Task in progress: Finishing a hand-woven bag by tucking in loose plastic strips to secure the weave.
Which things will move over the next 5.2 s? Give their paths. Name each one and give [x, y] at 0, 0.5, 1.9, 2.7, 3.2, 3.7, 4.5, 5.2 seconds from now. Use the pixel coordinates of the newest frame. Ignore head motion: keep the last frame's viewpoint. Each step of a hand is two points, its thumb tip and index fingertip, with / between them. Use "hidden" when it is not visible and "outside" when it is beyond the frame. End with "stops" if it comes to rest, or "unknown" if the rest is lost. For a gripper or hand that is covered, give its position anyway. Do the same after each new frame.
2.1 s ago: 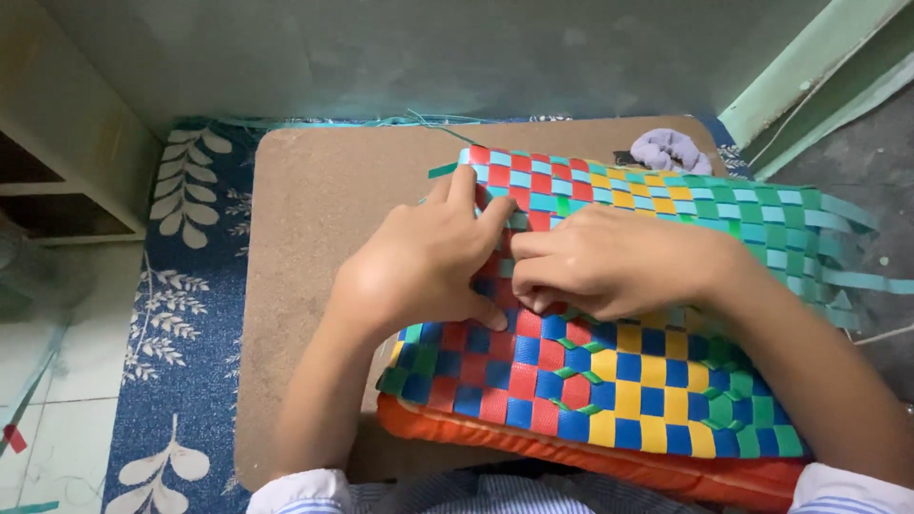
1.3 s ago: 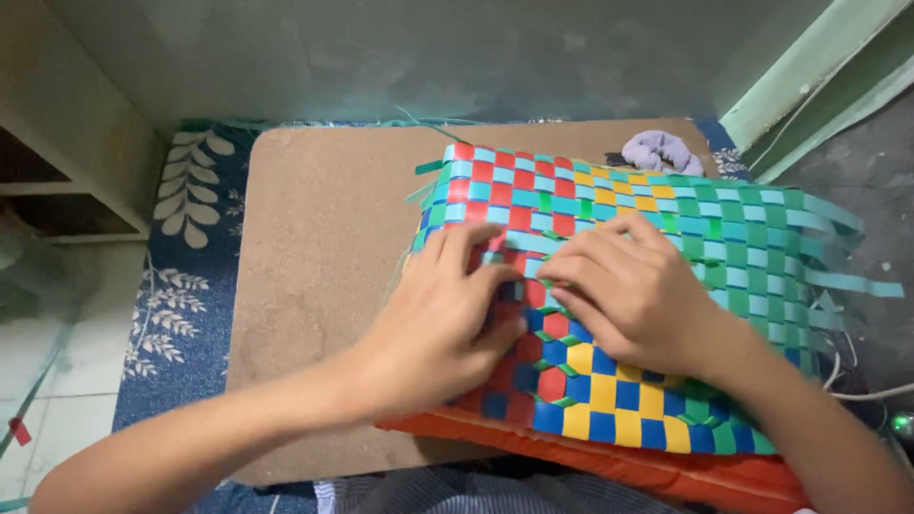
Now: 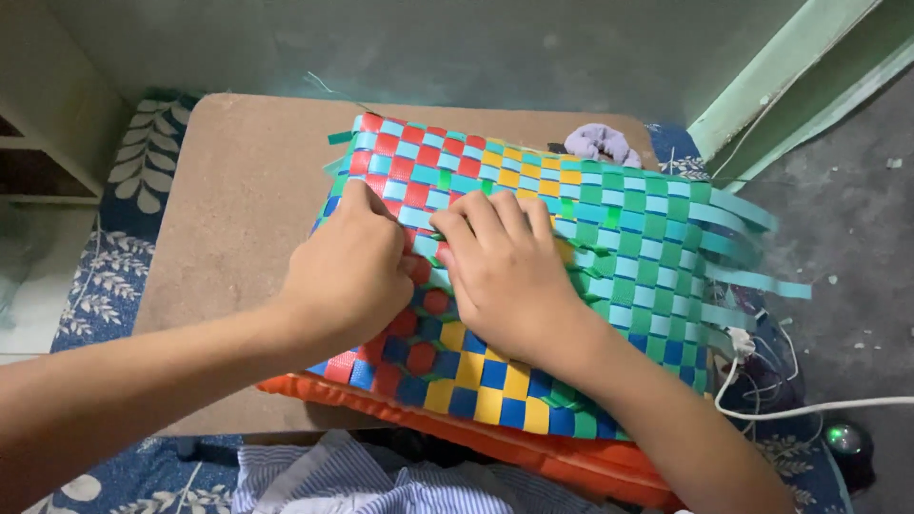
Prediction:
multicolored woven bag with orange insert: [507, 278] [498, 268] [505, 262] [497, 269] [480, 255] [453, 243] [435, 250] [433, 255]
light blue weaving strip: [426, 247] [417, 231] [426, 237] [419, 257] [375, 284] [373, 261] [370, 265] [390, 280]
left hand: [403, 261]/[394, 262] [390, 250]/[378, 263] [409, 254]/[386, 259] [403, 293]/[390, 299] [350, 296]/[322, 294] [351, 260]/[341, 265] [273, 288]/[258, 269] [260, 301]/[281, 272]
right hand: [444, 252]/[436, 219] [452, 254]/[437, 215] [453, 265]/[438, 219] [463, 271]/[443, 228] [477, 281]/[452, 234] [411, 291]/[389, 252] [365, 262]/[388, 273] [402, 287]/[393, 204]

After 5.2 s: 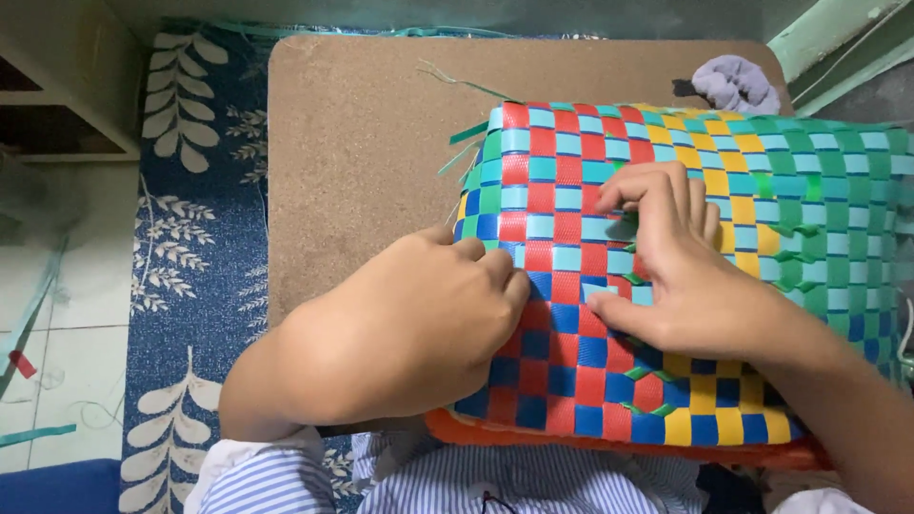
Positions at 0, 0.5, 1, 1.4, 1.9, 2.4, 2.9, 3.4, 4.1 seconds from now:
multicolored woven bag with orange insert: [685, 278] [696, 281] [670, 280] [680, 279] [689, 287] [682, 284] [685, 283] [687, 288] [729, 278]
light blue weaving strip: [596, 293] [570, 284] [597, 298] [543, 266] [570, 297] [585, 287] [587, 289] [560, 258] [627, 269]
left hand: [476, 328]/[486, 290] [474, 327]/[484, 286] [490, 322]/[516, 153] [487, 327]/[536, 166] [483, 345]/[543, 170] [484, 350]/[544, 170] [483, 345]/[549, 169] [476, 330]/[545, 169] [543, 320]/[565, 186]
right hand: [604, 299]/[604, 205] [582, 301]/[579, 292] [620, 303]/[602, 298] [571, 266]/[548, 258] [575, 289]/[564, 304] [598, 292]/[631, 312] [604, 297]/[634, 321] [561, 280]/[579, 284] [654, 291]/[651, 274]

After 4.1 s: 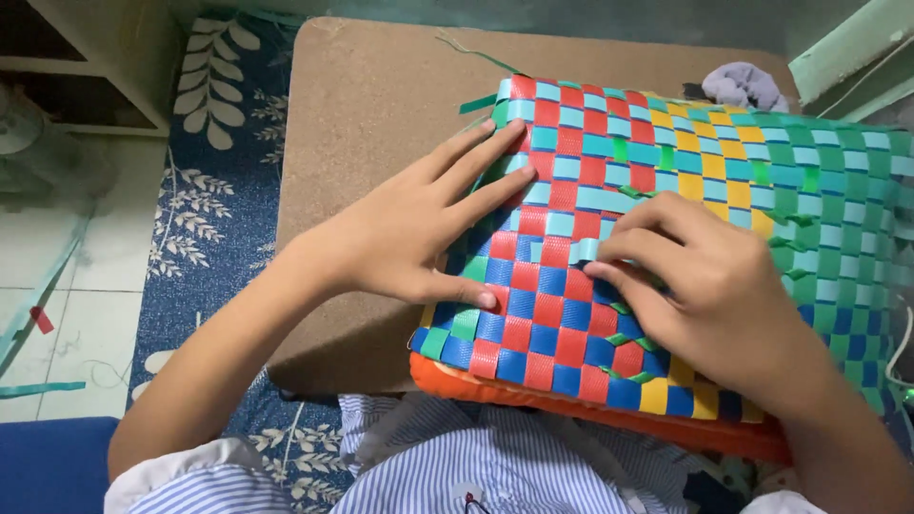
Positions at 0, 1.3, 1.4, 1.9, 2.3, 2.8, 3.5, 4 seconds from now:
multicolored woven bag with orange insert: [678, 264] [681, 291] [663, 291] [654, 291] [663, 292] [676, 297] [680, 283] [689, 265]
light blue weaving strip: [583, 253] [532, 280] [523, 281] [514, 292] [460, 276] [508, 292] [495, 274] [512, 259]
left hand: [500, 300]/[528, 169] [500, 278]/[492, 271] [482, 281]/[467, 277] [459, 272]/[449, 279] [439, 274]/[436, 249] [488, 291]/[492, 275] [480, 265]/[480, 253] [453, 258]/[452, 268]
right hand: [608, 275]/[604, 257] [574, 300]/[577, 302] [570, 327]/[571, 288] [569, 383]/[575, 313] [585, 386]/[576, 324] [534, 355]/[532, 290] [513, 272]/[499, 264] [525, 249]/[525, 254]

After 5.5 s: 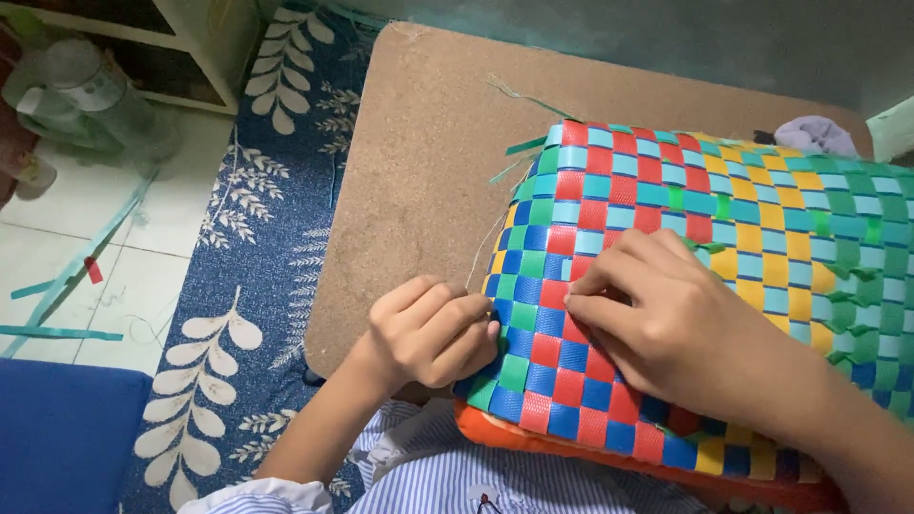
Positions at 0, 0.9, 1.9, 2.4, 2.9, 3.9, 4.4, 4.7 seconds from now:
multicolored woven bag with orange insert: [707, 307] [705, 315] [688, 309] [674, 311] [667, 315] [671, 304] [675, 306] [672, 296]
light blue weaving strip: [574, 290] [571, 305] [562, 301] [568, 315] [569, 325] [568, 335] [574, 304] [577, 301]
left hand: [494, 312]/[479, 323] [492, 317]/[474, 328] [492, 335]/[471, 345] [487, 339]/[469, 346] [492, 320]/[497, 233] [496, 313]/[503, 230] [505, 314]/[506, 232] [510, 313]/[505, 230]
right hand: [586, 324]/[570, 312] [598, 315]/[588, 313] [577, 327]/[555, 311] [577, 383]/[567, 341] [591, 370]/[569, 343] [571, 354]/[568, 293] [568, 322]/[546, 198] [584, 317]/[549, 195]

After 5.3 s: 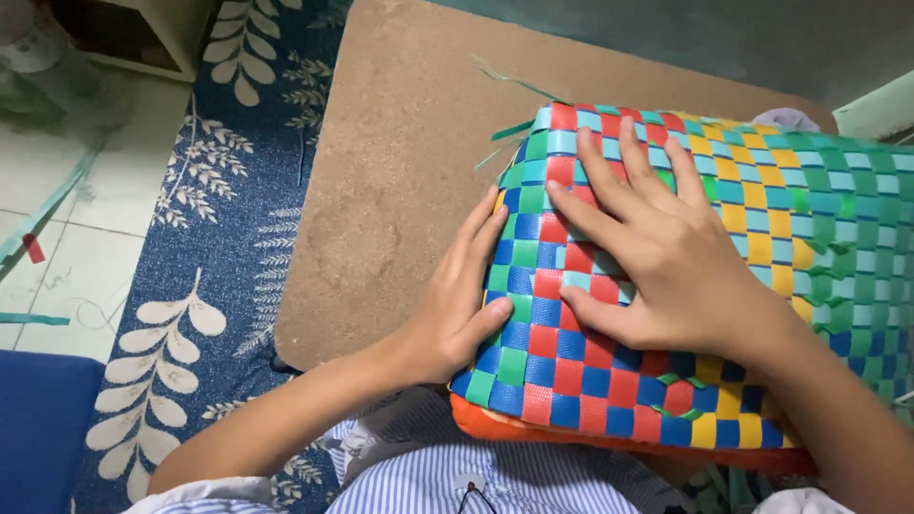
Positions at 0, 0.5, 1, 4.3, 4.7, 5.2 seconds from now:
multicolored woven bag with orange insert: [685, 286] [687, 287] [696, 289] [827, 353] [811, 341] [808, 323]
left hand: [510, 300]/[506, 209] [511, 303]/[506, 211] [515, 315]/[534, 269] outside [576, 359]/[639, 372] [598, 280]/[673, 244]
right hand: [570, 298]/[551, 190] [561, 293]/[574, 126] [632, 259]/[611, 185] outside outside outside/[740, 500]

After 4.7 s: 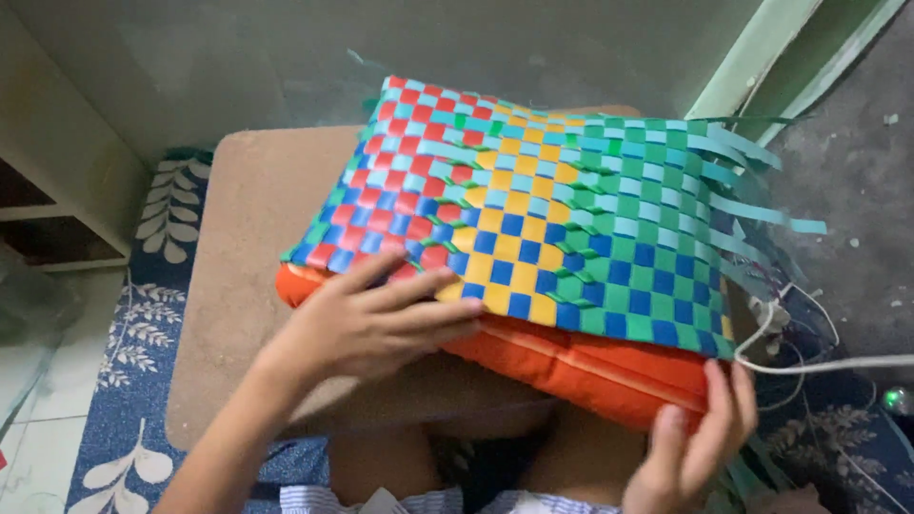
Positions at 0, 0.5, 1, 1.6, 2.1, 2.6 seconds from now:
multicolored woven bag with orange insert: [521, 236] [513, 223] [503, 230] [535, 265] [540, 265] [464, 242]
left hand: [418, 333]/[468, 324] [396, 256]/[420, 207] [695, 439]/[685, 449] [552, 282]/[596, 230] [520, 275]/[581, 241] outside
right hand: [671, 414]/[707, 366] [564, 459]/[585, 403] outside/[402, 498] [657, 506]/[652, 487] [720, 474]/[727, 452] [715, 457]/[726, 449]

